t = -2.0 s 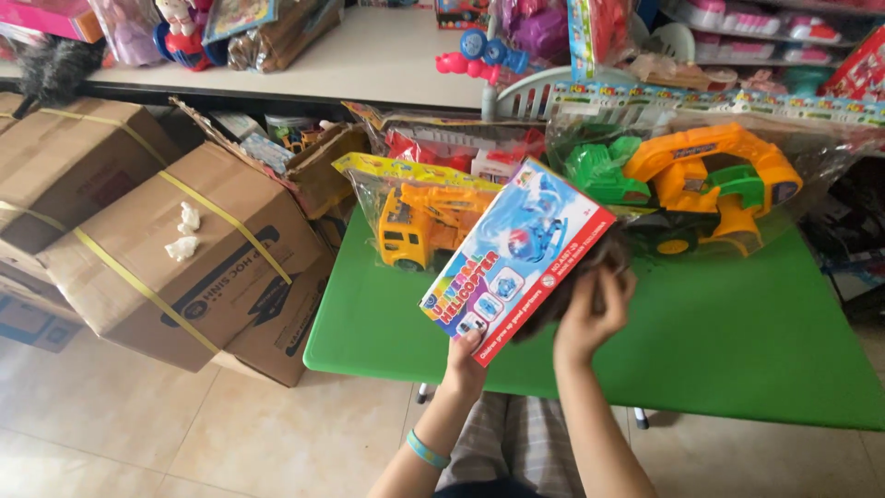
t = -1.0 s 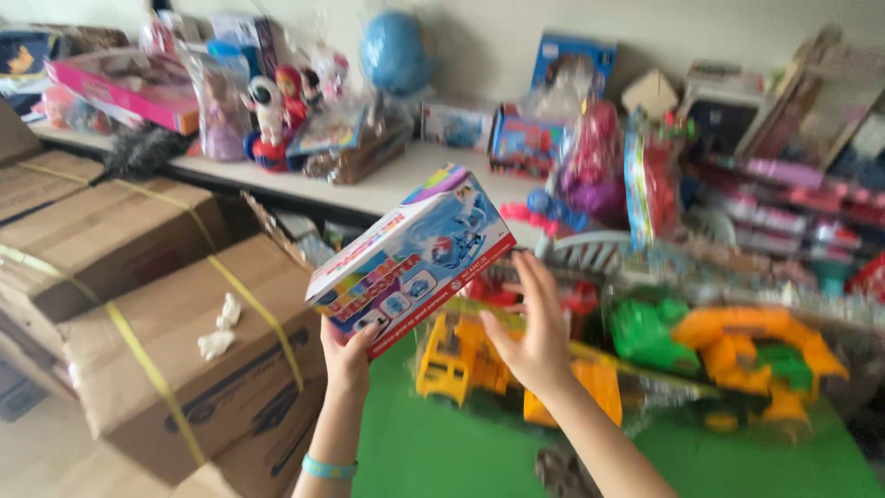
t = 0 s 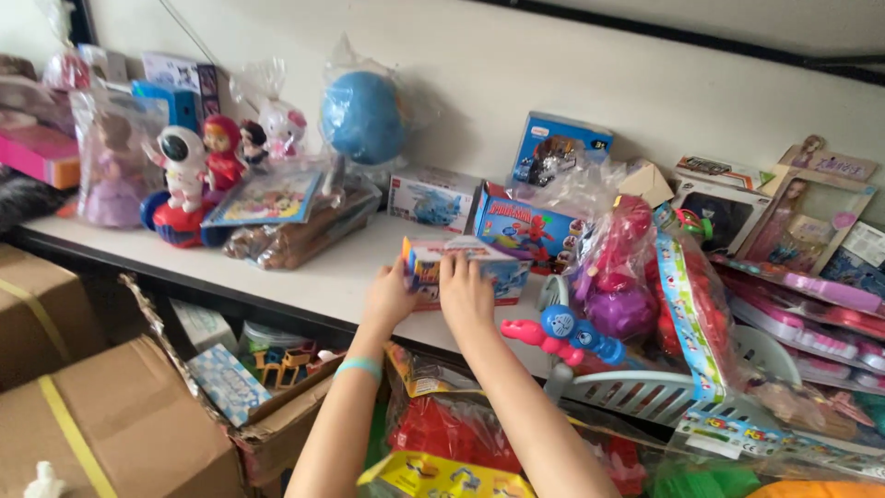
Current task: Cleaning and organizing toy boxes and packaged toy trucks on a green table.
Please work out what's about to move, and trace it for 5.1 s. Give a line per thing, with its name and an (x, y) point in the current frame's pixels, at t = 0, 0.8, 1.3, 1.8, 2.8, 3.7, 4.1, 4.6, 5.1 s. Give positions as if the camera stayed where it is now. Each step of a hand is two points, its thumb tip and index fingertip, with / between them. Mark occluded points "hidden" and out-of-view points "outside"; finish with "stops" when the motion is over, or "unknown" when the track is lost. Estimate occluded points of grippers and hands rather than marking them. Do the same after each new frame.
toy helicopter box: (467, 271) (513, 250) (553, 253) stops
bagged yellow crane truck: (449, 481) (449, 481) (449, 481) (519, 480) outside outside outside outside outside
left hand: (421, 295)/(402, 256) (474, 279)/(474, 250) (447, 281)/(439, 250) outside/(395, 426) outside outside outside outside outside
right hand: (448, 277)/(450, 256) (478, 267)/(479, 251) (456, 288)/(474, 249) outside outside outside outside outside outside

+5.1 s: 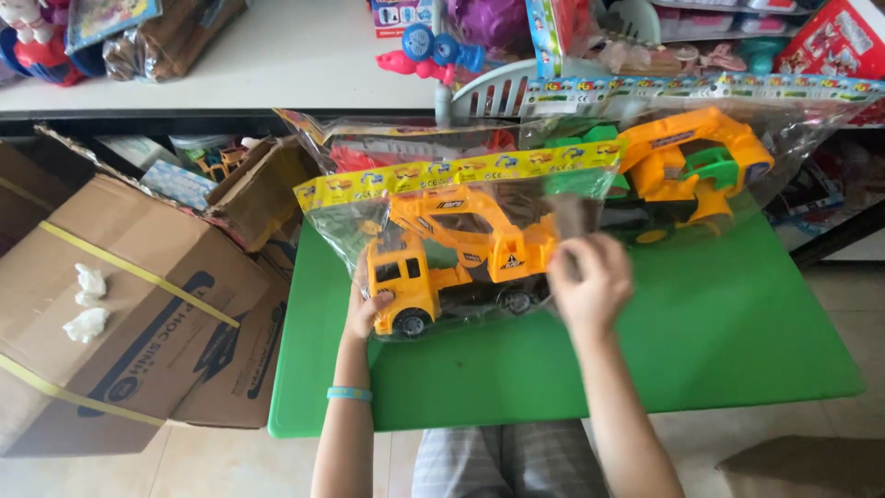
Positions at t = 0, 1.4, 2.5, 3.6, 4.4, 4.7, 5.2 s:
brown cleaning cloth: (575, 225) (434, 258) (582, 275) (602, 376) outside outside (536, 309)
bagged yellow crane truck: (467, 259) (495, 249) (477, 251) (441, 297) (485, 360) (536, 320) (562, 244)
left hand: (388, 300)/(377, 243) (380, 278)/(376, 251) (389, 291)/(373, 248) (398, 329)/(376, 324) outside/(385, 400) (431, 407)/(414, 318) (472, 305)/(444, 246)
right hand: (550, 261)/(557, 257) (438, 297)/(436, 280) (568, 309)/(576, 302) (590, 345)/(571, 333) outside outside/(506, 481) (543, 289)/(551, 279)

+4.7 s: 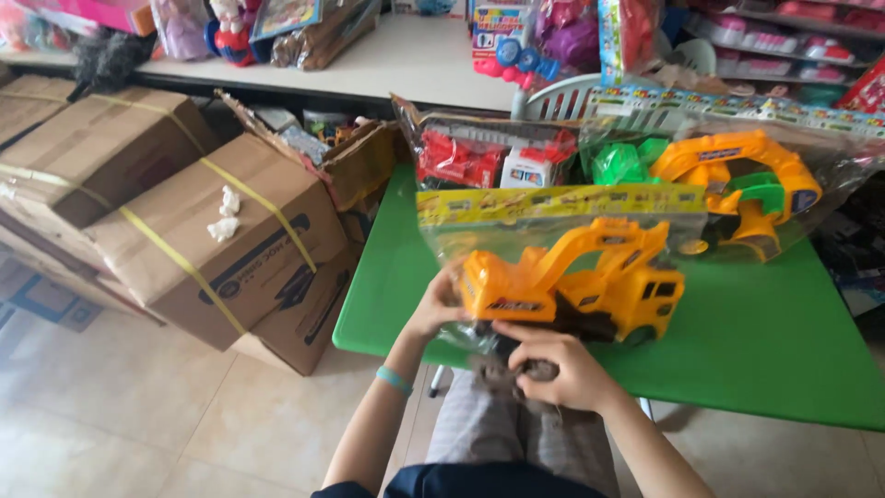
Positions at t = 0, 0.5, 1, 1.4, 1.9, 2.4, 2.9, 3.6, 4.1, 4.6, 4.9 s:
brown cleaning cloth: (523, 379) (571, 257) (488, 214) (453, 204) (547, 178) (554, 180) (611, 176) (609, 182) (641, 177) (521, 197) (521, 232)
bagged yellow crane truck: (570, 281) (605, 231) (589, 229) (586, 232) (570, 228) (568, 226) (565, 222) (560, 228) (562, 228) (577, 228) (576, 226)
left hand: (469, 318)/(468, 257) (517, 264)/(502, 215) (496, 265)/(494, 222) (499, 264)/(494, 230) (491, 255)/(486, 216) (491, 255)/(486, 216) (492, 257)/(486, 215) (493, 260)/(485, 216) (493, 258)/(485, 216) (492, 252)/(486, 219) (487, 245)/(485, 216)
right hand: (525, 386)/(520, 372) (579, 245)/(587, 239) (495, 218)/(500, 210) (463, 216)/(464, 206) (557, 205)/(547, 185) (556, 208)/(559, 192) (605, 198)/(609, 189) (617, 199)/(620, 187) (626, 203)/(631, 193) (517, 229)/(518, 216) (517, 264)/(519, 252)

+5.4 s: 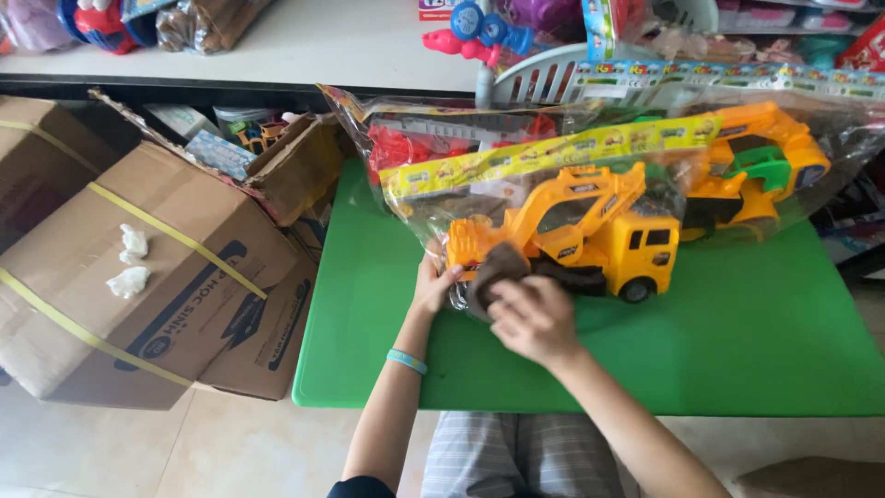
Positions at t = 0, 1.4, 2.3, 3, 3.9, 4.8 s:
brown cleaning cloth: (498, 274) (677, 287) (852, 251) (628, 239) (583, 309) hidden
bagged yellow crane truck: (560, 235) (513, 245) (577, 213) (555, 183) (442, 181) outside
left hand: (462, 269)/(453, 234) (409, 282)/(430, 251) (458, 294)/(481, 265) (462, 301)/(503, 265) (391, 318)/(347, 264) (288, 9)/outside
right hand: (492, 315)/(492, 305) (697, 293)/(699, 274) outside (599, 286)/(615, 288) (568, 319)/(573, 287) (302, 74)/(305, 17)

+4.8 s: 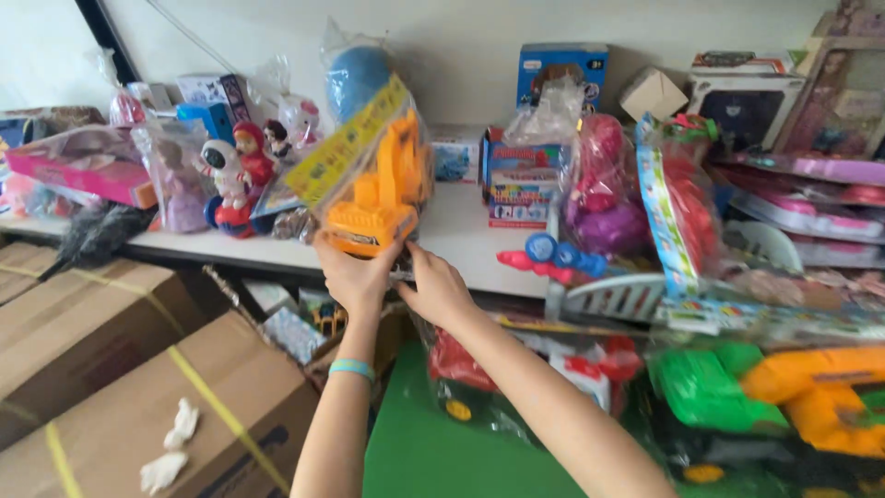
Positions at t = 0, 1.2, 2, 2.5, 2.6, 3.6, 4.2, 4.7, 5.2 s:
bagged yellow crane truck: (376, 187) (748, 288) stops
bagged green and orange excavator: (774, 401) (774, 401) (774, 401) (797, 413) (795, 415) outside outside outside outside
left hand: (396, 236)/(328, 226) (389, 223)/(330, 213) outside/(667, 435) (733, 463)/(669, 401) (732, 462)/(671, 401) outside/(747, 443) outside/(725, 456) outside/(708, 448) outside/(727, 454)
right hand: (397, 286)/(409, 239) (397, 254)/(404, 219) outside outside outside outside outside outside outside

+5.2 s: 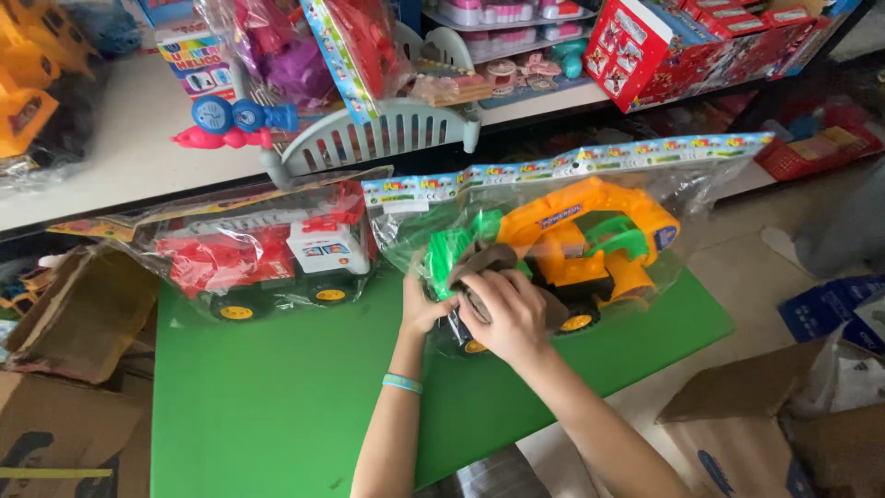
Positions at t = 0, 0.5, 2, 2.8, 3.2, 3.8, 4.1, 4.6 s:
brown cleaning cloth: (491, 270) (511, 243) (579, 249) (546, 252) (510, 264) (479, 338) (534, 300) (552, 277)
bagged green and orange excavator: (550, 256) (552, 260) (534, 249) (534, 236) (530, 241) (527, 228) (527, 232) (525, 237)
left hand: (459, 299)/(434, 245) (454, 297)/(433, 247) (435, 282)/(416, 244) (446, 277)/(424, 241) (440, 275)/(419, 243) (441, 265)/(422, 242) (441, 268)/(421, 243) (430, 276)/(413, 244)
right hand: (465, 293)/(468, 273) (514, 255)/(517, 241) (563, 252)/(572, 245) (527, 254)/(530, 241) (475, 285)/(483, 278) (482, 354)/(474, 355) (512, 314)/(523, 320) (529, 296)/(536, 292)

